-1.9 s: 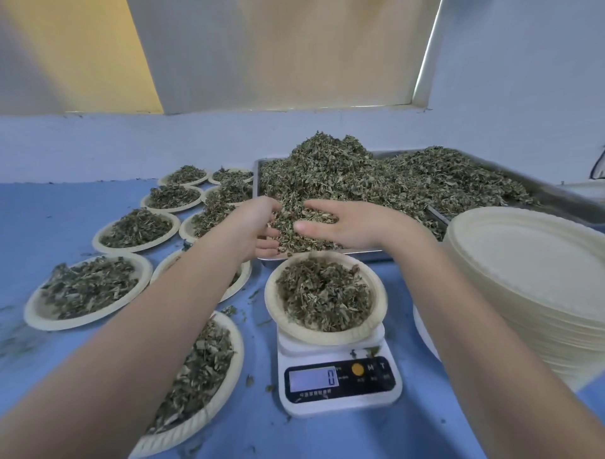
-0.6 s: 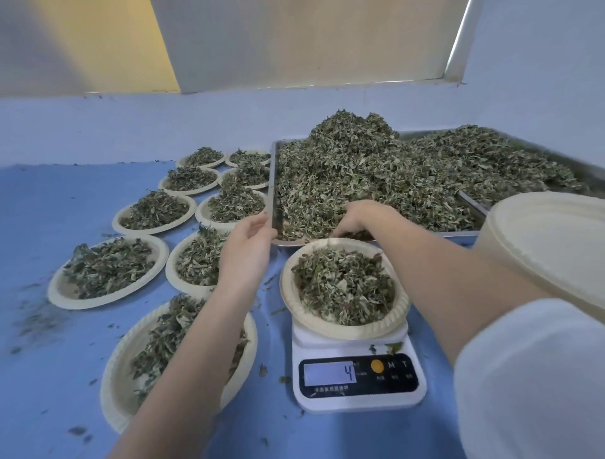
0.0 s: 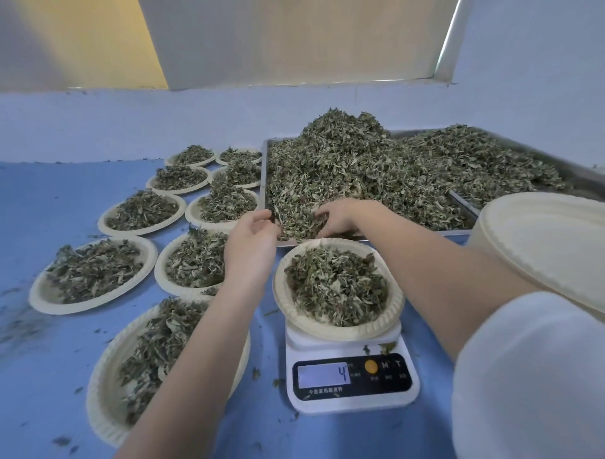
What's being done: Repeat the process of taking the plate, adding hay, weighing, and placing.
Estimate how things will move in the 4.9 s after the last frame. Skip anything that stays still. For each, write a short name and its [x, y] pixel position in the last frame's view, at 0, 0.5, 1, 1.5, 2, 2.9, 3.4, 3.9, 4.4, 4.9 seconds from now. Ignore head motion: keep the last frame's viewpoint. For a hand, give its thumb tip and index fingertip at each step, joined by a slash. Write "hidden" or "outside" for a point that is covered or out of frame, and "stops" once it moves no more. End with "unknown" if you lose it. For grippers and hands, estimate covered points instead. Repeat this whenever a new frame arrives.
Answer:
pinch of hay: hidden [327, 184] [342, 180] hidden hidden hidden hidden hidden hidden hidden
left hand: [274, 224]/[276, 209] [264, 229]/[269, 208] [265, 248]/[270, 226] [280, 244]/[274, 224] [273, 252]/[271, 238] [283, 250]/[265, 242] [276, 249]/[267, 239] [272, 248]/[268, 241] [271, 250]/[252, 242] [269, 251]/[253, 244]
right hand: [313, 239]/[311, 213] [319, 192]/[318, 178] [326, 191]/[331, 171] [338, 255]/[346, 221] [397, 230]/[379, 220] [403, 226]/[388, 222] [405, 223]/[390, 223] [404, 224]/[391, 218] [302, 221]/[319, 199] [306, 216]/[303, 202]

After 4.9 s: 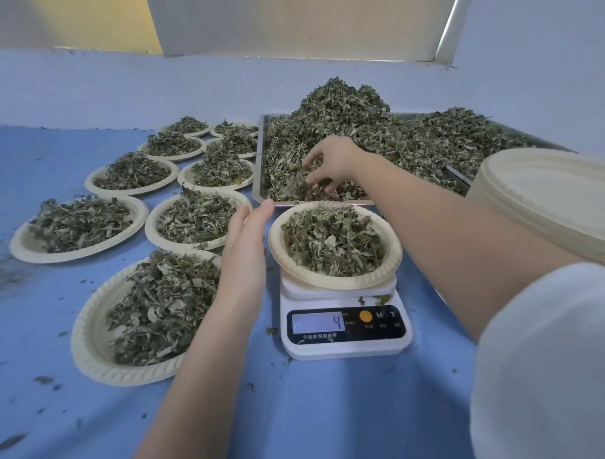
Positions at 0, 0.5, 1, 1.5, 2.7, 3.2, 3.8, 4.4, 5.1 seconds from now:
pinch of hay: [312, 182] [335, 188] hidden hidden hidden hidden hidden hidden hidden
clump of hay: hidden hidden hidden hidden hidden [328, 179] [355, 181] [366, 152] [375, 152]
left hand: [267, 199]/[250, 199] [264, 202]/[249, 203] [262, 201]/[247, 200] [265, 202]/[251, 201] [270, 205]/[252, 200] [274, 206]/[258, 194] [269, 203]/[255, 197] [264, 200]/[251, 194] [272, 209]/[278, 207]
right hand: [304, 179]/[300, 167] [315, 185]/[306, 174] [308, 145]/[299, 138] [311, 160]/[301, 154] [322, 189]/[347, 174] [323, 188]/[331, 185] [341, 172]/[373, 189] [360, 152]/[369, 174] [368, 145]/[374, 172]

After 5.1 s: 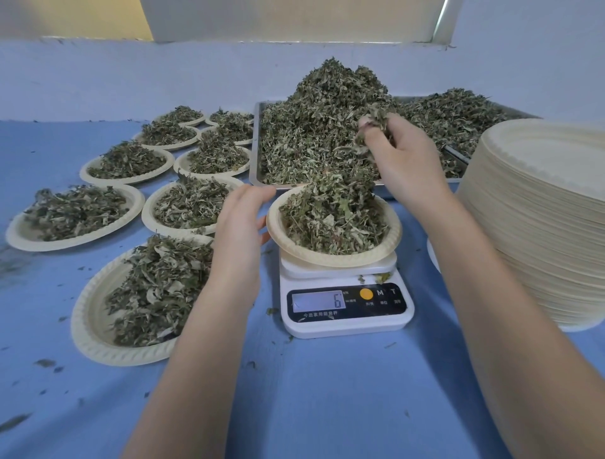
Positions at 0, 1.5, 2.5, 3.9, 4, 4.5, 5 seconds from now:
paper plate: [334, 225] [334, 225] [186, 181] [22, 302] stops
paper plate: [554, 157] [554, 157] [554, 157] [554, 157] [554, 157] [554, 157] [579, 174]
left hand: [269, 188]/[275, 186] [272, 188]/[264, 178] [100, 171]/[93, 152] outside outside [451, 64]/[481, 45] [492, 130]/[522, 134]
right hand: [366, 121]/[372, 150] [353, 149]/[366, 145] [214, 94]/[227, 116] outside/[62, 189] [20, 166]/[93, 166] [467, 64]/[476, 88] [565, 130]/[555, 139]

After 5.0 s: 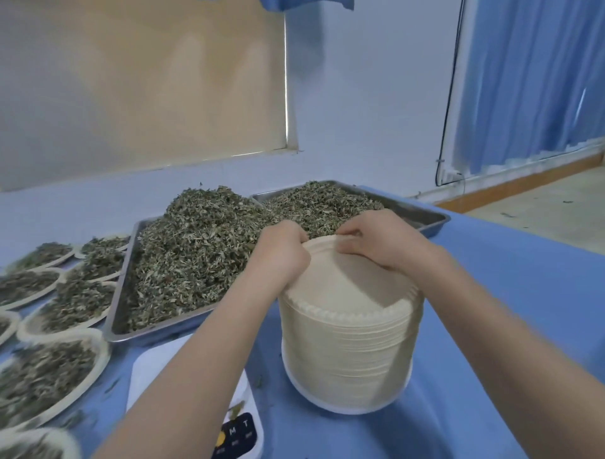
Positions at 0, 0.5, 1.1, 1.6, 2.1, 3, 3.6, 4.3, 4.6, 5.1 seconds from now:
paper plate: [350, 278] [302, 250] [145, 354] [179, 370] stops
handful of hay: hidden hidden hidden hidden hidden hidden [173, 298] [153, 286] [155, 307] [176, 366]
left hand: [294, 252]/[313, 250] [260, 215]/[268, 206] [80, 340]/[86, 313] [131, 360]/[121, 339] [114, 363]/[99, 341] [136, 309]/[154, 291] [133, 296]/[143, 292] [142, 272]/[151, 275] [133, 291]/[145, 292] [116, 328]/[143, 304]
right hand: [338, 244]/[338, 248] [308, 210]/[318, 223] [219, 302]/[211, 311] [233, 308]/[226, 335] [237, 298]/[238, 293] [208, 279]/[212, 267] [159, 277]/[186, 272] [144, 271]/[148, 281] [141, 277]/[152, 297] [161, 295]/[195, 293]

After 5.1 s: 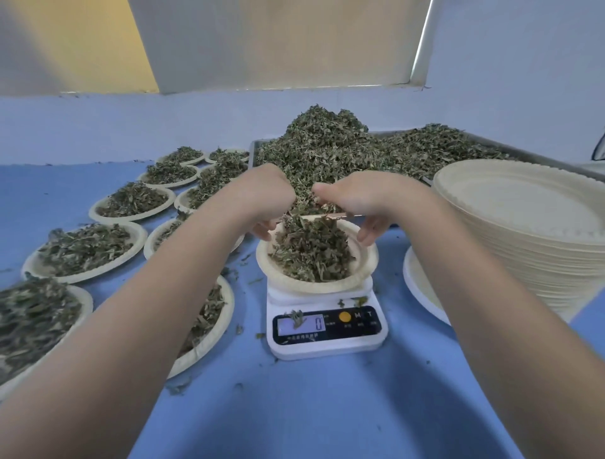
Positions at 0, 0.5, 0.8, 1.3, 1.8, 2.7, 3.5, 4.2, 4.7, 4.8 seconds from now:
handful of hay: hidden hidden hidden hidden [288, 209] [307, 197] hidden hidden hidden hidden
pinch of hay: hidden hidden hidden hidden hidden hidden hidden hidden [289, 214] [292, 198]
left hand: [273, 199]/[289, 190] [284, 195]/[314, 182] [288, 188]/[316, 178] [271, 190]/[273, 185] [271, 190]/[269, 190] [291, 196]/[290, 189] [284, 187]/[310, 186] [284, 187]/[297, 182] [249, 201]/[265, 181] [245, 204]/[259, 183]
right hand: [310, 182]/[328, 195] [315, 174]/[332, 204] [303, 170]/[322, 197] [309, 182]/[318, 176] [286, 202]/[301, 191] [298, 191]/[300, 186] [308, 168]/[324, 175] [291, 168]/[293, 175] [271, 229]/[276, 213] [276, 213]/[274, 204]

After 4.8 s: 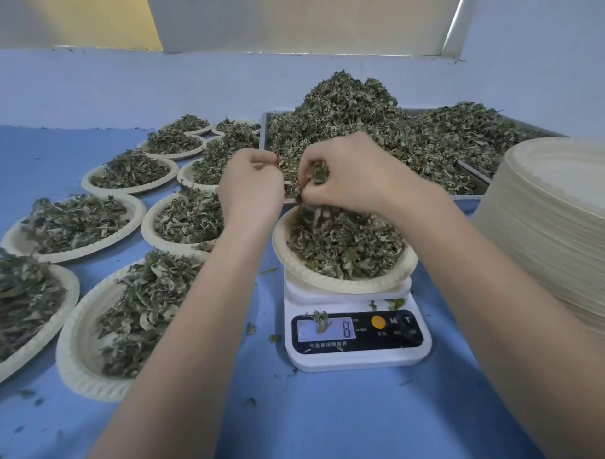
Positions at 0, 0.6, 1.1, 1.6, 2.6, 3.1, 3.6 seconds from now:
left hand: [261, 180]/[278, 155] [275, 178]/[281, 166] [279, 188]/[283, 179] [283, 191]/[287, 184] [281, 196]/[287, 186] stops
right hand: [298, 192]/[295, 181] [288, 136]/[293, 130] [295, 188]/[302, 179] [307, 233]/[299, 217] [302, 167]/[306, 165] [298, 221]/[304, 207] [280, 229]/[297, 206]

